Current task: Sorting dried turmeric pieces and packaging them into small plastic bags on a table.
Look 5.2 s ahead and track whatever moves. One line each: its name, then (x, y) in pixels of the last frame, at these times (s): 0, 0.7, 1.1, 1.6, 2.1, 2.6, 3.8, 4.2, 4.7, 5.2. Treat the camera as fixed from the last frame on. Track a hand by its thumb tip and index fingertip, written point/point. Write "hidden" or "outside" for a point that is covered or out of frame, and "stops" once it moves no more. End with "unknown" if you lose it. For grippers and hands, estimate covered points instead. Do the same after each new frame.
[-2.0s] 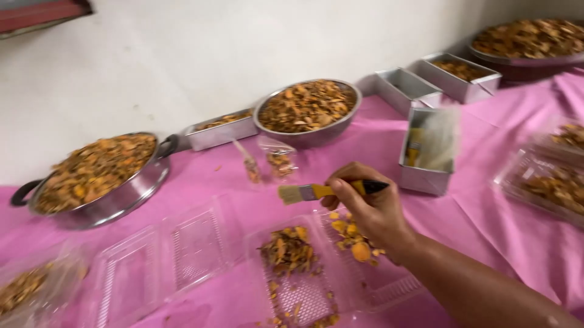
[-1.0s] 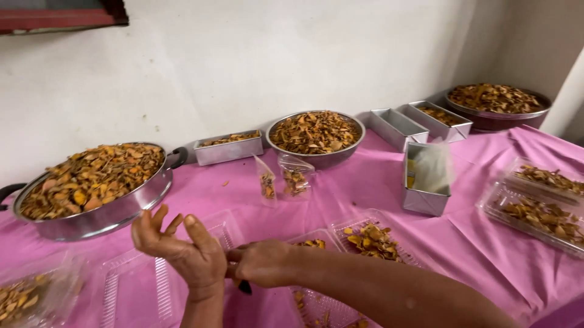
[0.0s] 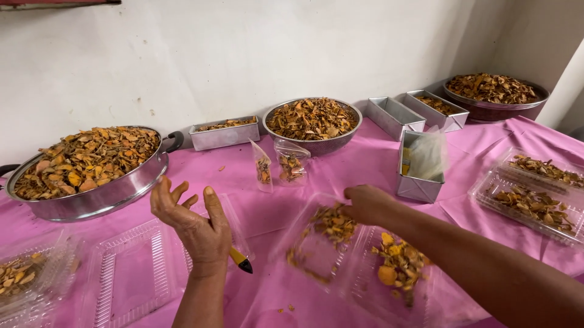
yellow-handled brush: (234, 254) (234, 254) (234, 254) (234, 254) (234, 254) (215, 192) (358, 196) (363, 202) (374, 207) (336, 212)
open clear clamshell container with turmeric pieces: (354, 257) (342, 261) (325, 258) (318, 275) stops
left hand: (207, 191)/(165, 180) (219, 193)/(178, 176) (208, 192)/(166, 177) (214, 192)/(176, 175) (181, 199)/(135, 177) (181, 194)/(145, 175) (252, 197)/(249, 178) (254, 199)/(250, 178) stops
right hand: (342, 211)/(347, 202) (394, 242)/(360, 223) (373, 298)/(372, 261) (357, 267)/(363, 263) (276, 235)/(233, 248) (256, 195)/(248, 184) (378, 190)/(373, 190) (380, 192)/(376, 193) (384, 186)/(381, 187) (355, 203)/(350, 203)

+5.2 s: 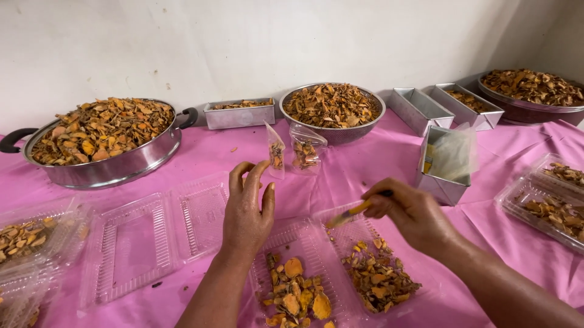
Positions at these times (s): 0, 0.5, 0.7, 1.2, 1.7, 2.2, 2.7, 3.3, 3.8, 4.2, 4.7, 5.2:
yellow-handled brush: (358, 209) (359, 214) (344, 212) (350, 212) (347, 209) (355, 218) (372, 206) (347, 215) (354, 214) (361, 212) (363, 208) (349, 211)
left hand: (271, 186)/(267, 161) (273, 186)/(269, 161) (275, 188)/(273, 163) (277, 188)/(274, 162) (279, 189)/(277, 162) (286, 194)/(283, 165) (398, 324)/(405, 326) (389, 313)/(396, 310) (388, 316)/(399, 304) (380, 319)/(392, 301) (377, 322)/(393, 300) (374, 310)/(391, 296)
right hand: (374, 199)/(368, 198) (370, 193)/(362, 194) (360, 198)/(351, 198) (367, 195)/(363, 179) (362, 196)/(362, 180) (359, 209)/(356, 195) (375, 194)/(371, 196) (354, 208)/(348, 209) (361, 205)/(353, 207) (368, 202)/(359, 204) (368, 202)/(361, 203) (356, 209)/(350, 209)

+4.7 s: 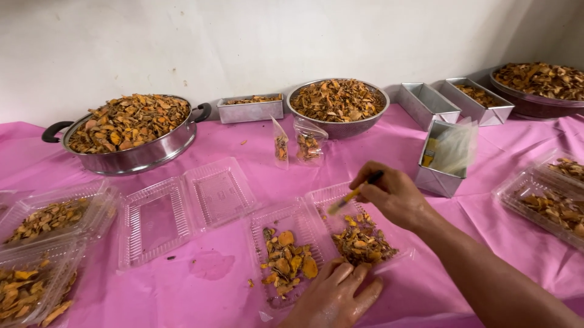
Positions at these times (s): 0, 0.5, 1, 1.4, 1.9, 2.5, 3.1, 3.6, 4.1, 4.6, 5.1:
yellow-handled brush: (352, 194) (339, 198) (372, 198) (373, 198) (358, 191) (248, 179) (226, 197) stops
open clear clamshell container with turmeric pieces: (318, 244) (317, 243) (316, 239) (320, 233) (318, 234) (319, 232) (315, 231) (313, 229) (322, 225) stops
small clear zip bag: hidden hidden hidden hidden hidden hidden hidden (449, 148) (459, 147) (355, 110) (355, 136)
left hand: (361, 297)/(377, 279) (360, 287)/(376, 275) (359, 280)/(370, 271) (359, 278)/(369, 266) (360, 277)/(368, 261) (376, 286)/(379, 268) (362, 269)/(369, 257) (360, 289)/(367, 248) (355, 251)/(357, 216) (386, 157)/(318, 104) (379, 164)/(332, 97)
right hand: (359, 190)/(353, 191) (348, 196)/(343, 196) (374, 186)/(372, 190) (373, 190)/(373, 195) (364, 187)/(366, 192) (252, 193)/(244, 190) (307, 178)/(295, 169) (470, 164)/(456, 155) (486, 155)/(478, 153) (371, 147)/(369, 143) (341, 172)/(333, 168)

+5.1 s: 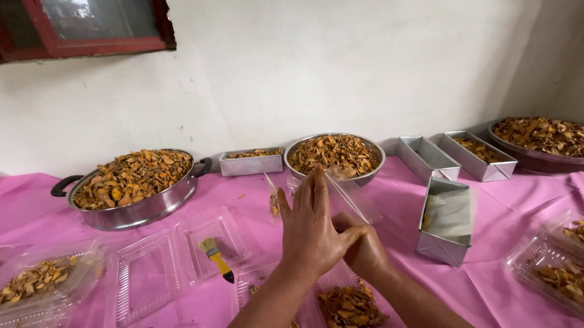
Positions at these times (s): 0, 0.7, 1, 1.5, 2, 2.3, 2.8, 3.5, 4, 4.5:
open clear clamshell container with turmeric pieces: (312, 296) (312, 296) (311, 292) (307, 285) (303, 282) stops
small clear zip bag: (344, 200) (319, 221) (300, 219) (297, 232) (305, 241) (311, 245) (314, 252) (311, 244) (279, 213) (307, 240)
pinch of dried turmeric pieces: hidden hidden hidden hidden hidden (332, 284) (342, 246) hidden hidden hidden
pinch of dried turmeric pieces: hidden hidden hidden hidden hidden hidden hidden hidden (325, 288) (340, 251)
left hand: (369, 231)/(317, 165) (318, 253)/(302, 199) (301, 245)/(281, 194) (296, 257)/(281, 207) (303, 274)/(295, 219) (304, 276)/(302, 224) (309, 282)/(303, 223) (319, 271)/(301, 217) (294, 236)/(262, 186) (303, 267)/(298, 217)
right hand: (332, 236)/(324, 231) (340, 222)/(334, 215) (351, 256)/(346, 253) (363, 246)/(358, 240) (335, 299)/(322, 285) (340, 292)/(324, 283) (346, 252)/(347, 241) (341, 239)/(333, 231) (327, 301)/(313, 284) (339, 265)/(332, 244)

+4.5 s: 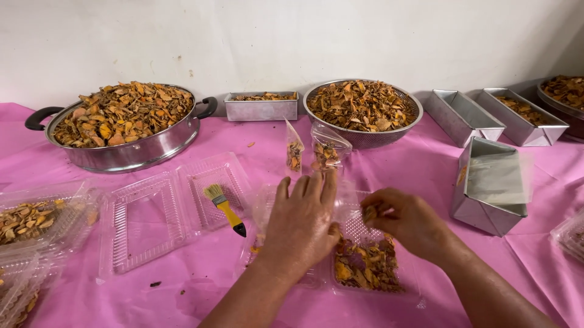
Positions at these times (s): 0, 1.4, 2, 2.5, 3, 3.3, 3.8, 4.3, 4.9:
small clear zip bag: (339, 199) (357, 207) (318, 179) (338, 192) (350, 207) (352, 211) (354, 211) (360, 211) (304, 172)
pinch of dried turmeric pieces: hidden hidden hidden (352, 258) (381, 199) (367, 205) hidden hidden hidden
left hand: (332, 227)/(332, 171) (351, 231)/(348, 171) (331, 187)/(301, 131) (334, 214)/(327, 161) (343, 235)/(336, 174) (341, 245)/(340, 180) (351, 237)/(342, 176) (371, 236)/(352, 175) (313, 171)/(278, 127)
right hand: (370, 227)/(363, 204) (374, 203)/(365, 196) (361, 280)/(338, 254) (354, 268)/(333, 251) (379, 211)/(374, 192) (365, 216)/(370, 200) (370, 210)/(362, 198) (382, 210)/(383, 197) (379, 267)/(365, 225)

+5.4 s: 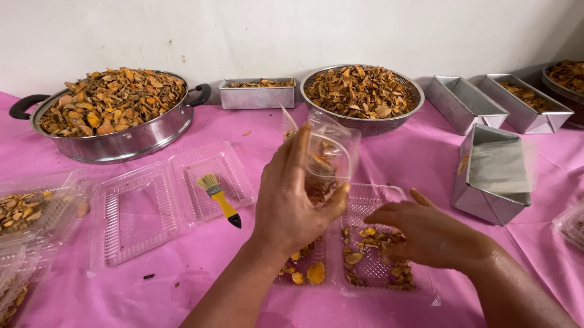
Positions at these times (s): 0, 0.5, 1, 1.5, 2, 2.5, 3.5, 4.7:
small clear zip bag: (327, 169) (340, 179) (357, 202) (362, 202) (356, 193) (344, 178) (345, 176) (336, 175)
left hand: (346, 184)/(306, 125) (344, 198)/(328, 142) (339, 224)/(349, 167) (337, 227)/(352, 169) (361, 221)/(342, 160) (364, 197)/(350, 153) (346, 194)/(331, 143) (356, 188)/(324, 134)
right hand: (384, 257)/(364, 223) (370, 244)/(360, 240) (371, 205)/(367, 189) (369, 198)/(375, 194) (393, 207)/(376, 182) (411, 175)/(413, 170) (346, 249)/(338, 235) (390, 194)/(385, 183)

